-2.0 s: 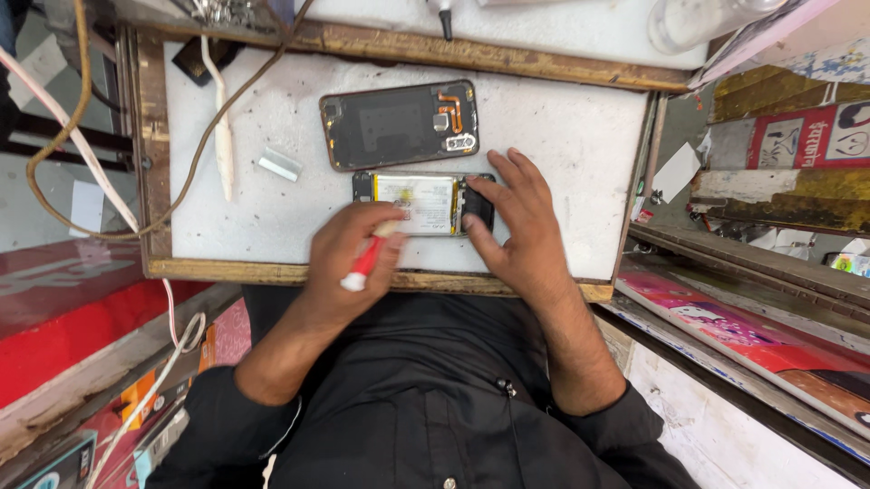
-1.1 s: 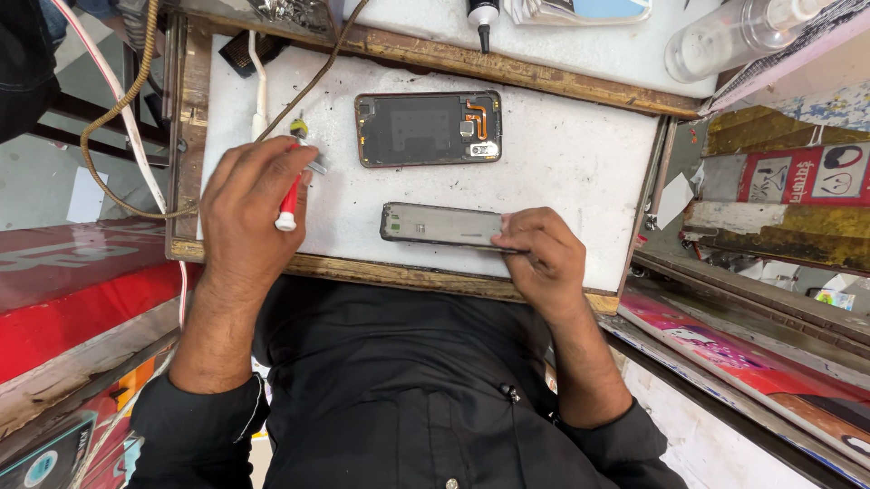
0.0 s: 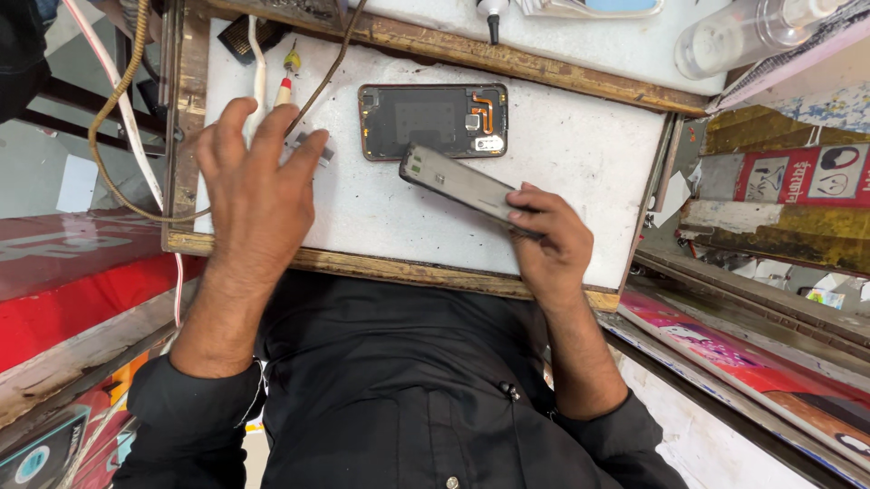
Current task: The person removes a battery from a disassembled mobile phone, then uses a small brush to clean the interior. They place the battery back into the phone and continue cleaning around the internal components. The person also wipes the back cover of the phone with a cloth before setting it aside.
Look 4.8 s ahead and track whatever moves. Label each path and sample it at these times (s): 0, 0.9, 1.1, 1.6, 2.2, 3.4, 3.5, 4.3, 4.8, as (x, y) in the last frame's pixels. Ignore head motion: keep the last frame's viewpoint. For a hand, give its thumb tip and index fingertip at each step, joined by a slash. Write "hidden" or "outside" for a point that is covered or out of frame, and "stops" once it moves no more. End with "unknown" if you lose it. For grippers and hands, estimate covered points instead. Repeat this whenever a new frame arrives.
opened phone body with battery: (470, 192) (438, 222) stops
small metal razor blade: (317, 148) (389, 218) hidden hidden hidden hidden hidden hidden (374, 205)
left hand: (318, 159)/(319, 145) (394, 224)/(379, 212) (398, 218)/(401, 203) (408, 191)/(416, 181) (457, 209)/(463, 198) (412, 195)/(423, 188) (421, 197)/(430, 189) (373, 197)/(372, 181) (376, 210)/(376, 185)
right hand: (501, 220)/(508, 218) (478, 274)/(472, 247) (475, 279)/(481, 220) (484, 276)/(515, 208) (484, 275)/(514, 207) (482, 276)/(514, 208) (484, 277)/(515, 209) (484, 274)/(515, 202) (472, 270)/(502, 197)

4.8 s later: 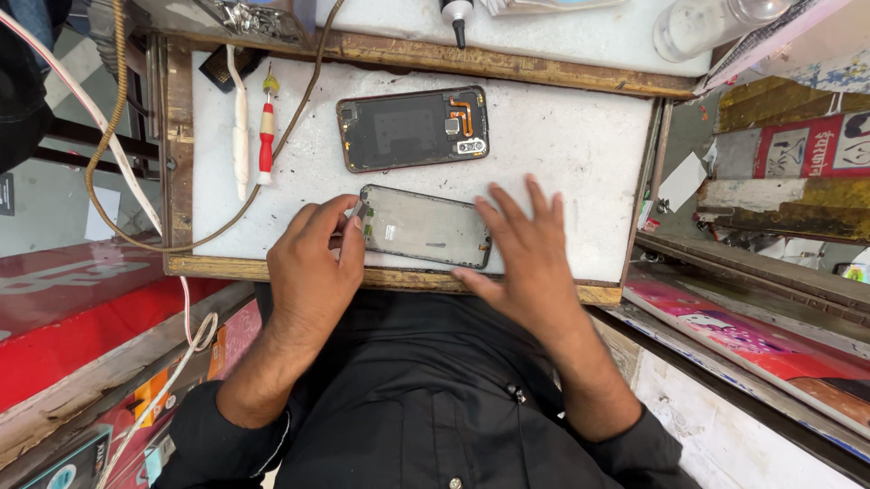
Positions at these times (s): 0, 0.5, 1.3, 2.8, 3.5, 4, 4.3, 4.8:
opened phone body with battery: (424, 227) (421, 233) (423, 196) (418, 202) (420, 202) (421, 211) stops
small metal razor blade: (349, 217) (336, 224) (453, 158) (465, 183) (425, 169) hidden hidden hidden
left hand: (353, 221)/(351, 197) (333, 235)/(327, 212) (451, 165)/(453, 142) (457, 180)/(461, 161) (427, 181)/(424, 150) (371, 200)/(364, 188) (373, 203)/(368, 194) (393, 198)/(386, 187)
right hand: (457, 273)/(478, 198) (419, 245)/(418, 200) (439, 223)/(458, 167) (435, 228)/(456, 168) (432, 230)/(458, 164) (450, 219)/(460, 171) stops

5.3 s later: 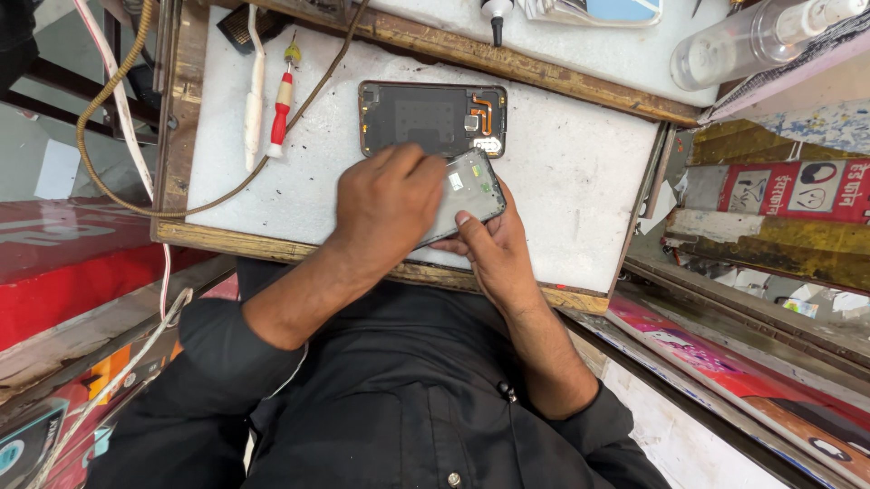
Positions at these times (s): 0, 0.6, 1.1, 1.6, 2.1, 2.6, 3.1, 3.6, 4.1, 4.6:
opened phone body with battery: (432, 204) (436, 206) (437, 203) (437, 203) (437, 204) (435, 205) (454, 199) (445, 197) stops
small metal razor blade: hidden hidden hidden hidden hidden (369, 156) (394, 237) (389, 152) (398, 137) (403, 139)
left hand: (436, 182)/(436, 176) (367, 199)/(365, 188) (363, 202)/(366, 187) (360, 209)/(363, 191) (378, 198)/(379, 184) (382, 163)/(380, 140) (398, 247)/(401, 236) (393, 166)/(390, 137) (398, 143)/(391, 124) (408, 149)/(402, 133)
right hand: (464, 217)/(474, 172) (467, 215)/(476, 175) (468, 212)/(477, 174) (466, 212)/(476, 174) (466, 214)/(474, 181) (465, 214)/(477, 171) (492, 225)/(474, 198) (469, 238)/(469, 196) stops

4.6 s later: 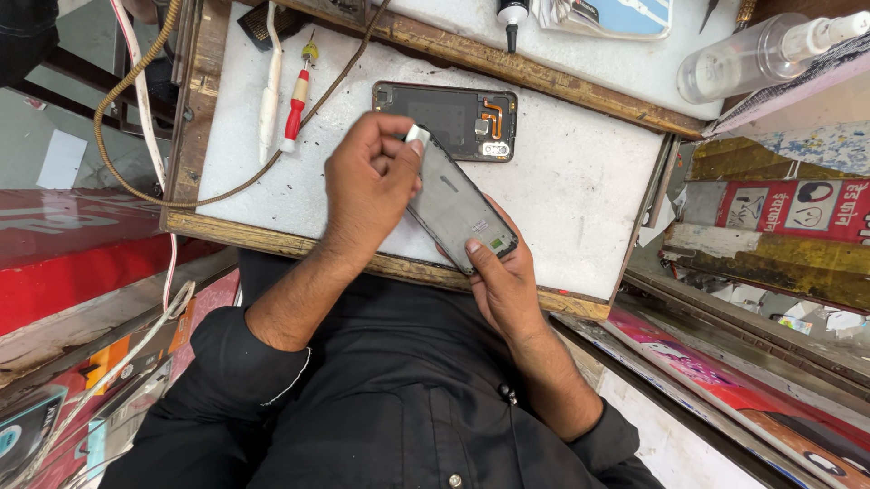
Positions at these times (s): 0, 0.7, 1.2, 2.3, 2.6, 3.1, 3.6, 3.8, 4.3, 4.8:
opened phone body with battery: (449, 200) (451, 197) (449, 192) (428, 232) (424, 228) (425, 223) (427, 217) (427, 221) (426, 222) (414, 219)
red and cream screwdriver: (299, 96) (299, 96) (299, 96) (299, 96) (299, 96) (299, 96) (299, 96) (299, 96) (290, 120) (564, 196)
small metal razor blade: (416, 139) (443, 162) (496, 221) (393, 137) (362, 102) (295, 28) hidden hidden hidden hidden
white toothbrush: (272, 84) (272, 84) (272, 84) (272, 84) (272, 84) (273, 83) (274, 81) (259, 84) (287, 111) (561, 179)
left hand: (420, 149)/(415, 133) (444, 173)/(438, 157) (487, 224)/(486, 211) (402, 188)/(397, 157) (497, 234)/(481, 197) (294, 39)/(276, 30) (279, 99)/(256, 81) (265, 109)/(249, 75) (287, 151)/(291, 92) (514, 217)/(544, 198)
right hand: (472, 241)/(478, 200) (472, 242)/(478, 201) (473, 237)/(476, 199) (464, 254)/(459, 196) (461, 255)/(460, 218) (460, 251)/(456, 195) (462, 241)/(469, 185) (460, 244)/(466, 187) (459, 244)/(463, 188) (458, 239)/(459, 209)

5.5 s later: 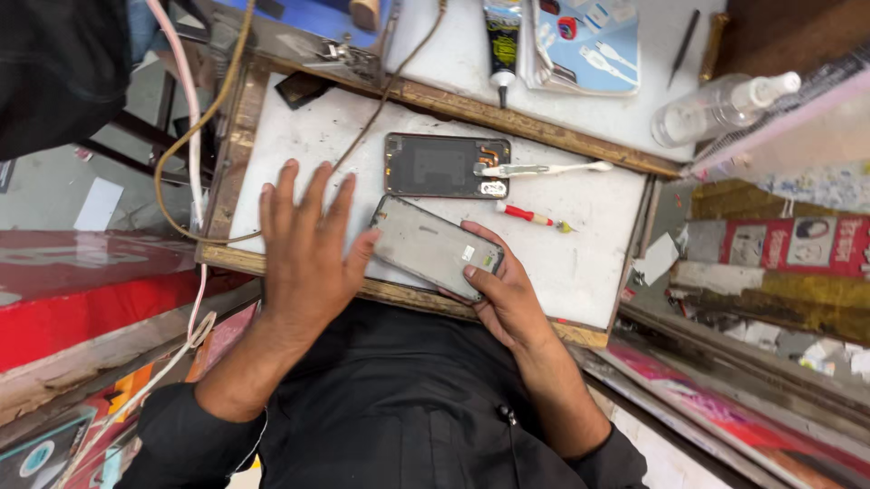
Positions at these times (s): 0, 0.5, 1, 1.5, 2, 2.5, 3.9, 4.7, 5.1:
opened phone body with battery: (435, 249) (418, 244) (424, 250) (423, 248) (423, 248) (423, 248) (423, 248) (432, 255) (430, 252)
white toothbrush: (546, 170) (546, 170) (546, 170) (538, 173) (564, 169) stops
black phone back cover: (447, 167) (447, 167) (447, 167) (435, 157) (429, 186) (443, 186) stops
left hand: (380, 234)/(347, 180) (402, 266)/(414, 242) (425, 232)/(440, 221) (392, 194)/(389, 180) (368, 208)/(375, 205) (298, 148)/(296, 128) (513, 192)/(529, 182) (399, 253)/(388, 219) (408, 282)/(400, 232)
right hand: (465, 267)/(464, 224) (458, 288)/(436, 259) (507, 252)/(504, 231) (530, 207)/(533, 184) (539, 214)/(539, 200) (510, 228)/(511, 220) (568, 229)/(571, 219) (508, 239)/(507, 232) (440, 261)/(455, 270)

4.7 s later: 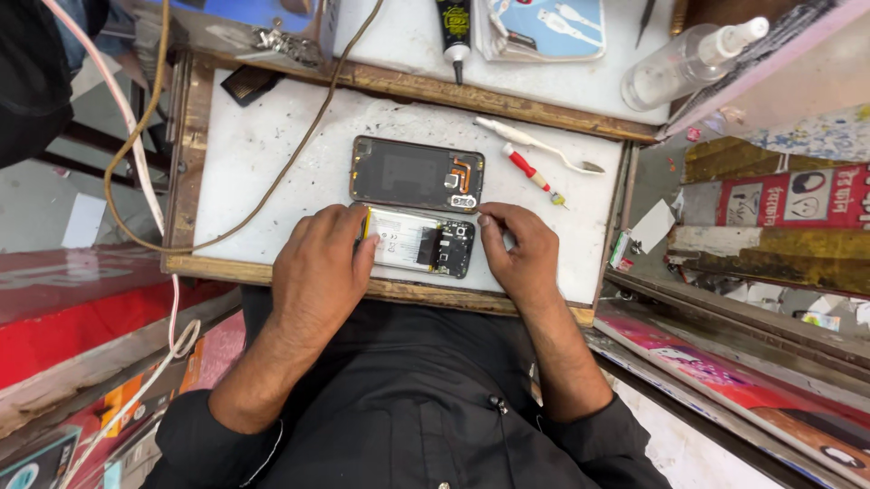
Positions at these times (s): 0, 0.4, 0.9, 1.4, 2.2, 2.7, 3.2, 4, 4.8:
left hand: (373, 242)/(358, 209) (388, 271)/(373, 221) (324, 224)/(317, 203) (359, 230)/(353, 203) (390, 212)/(381, 179) (444, 254)/(441, 215) (441, 232)/(429, 232) (439, 237)/(428, 237) (446, 251)/(433, 225)
right hand: (485, 219)/(484, 212) (417, 247)/(434, 256) (421, 255)/(435, 258) (454, 274)/(462, 236) (469, 241)/(476, 212) (462, 264)/(473, 221) (459, 267)/(476, 217) (464, 273)/(488, 222) (476, 251)/(499, 196)

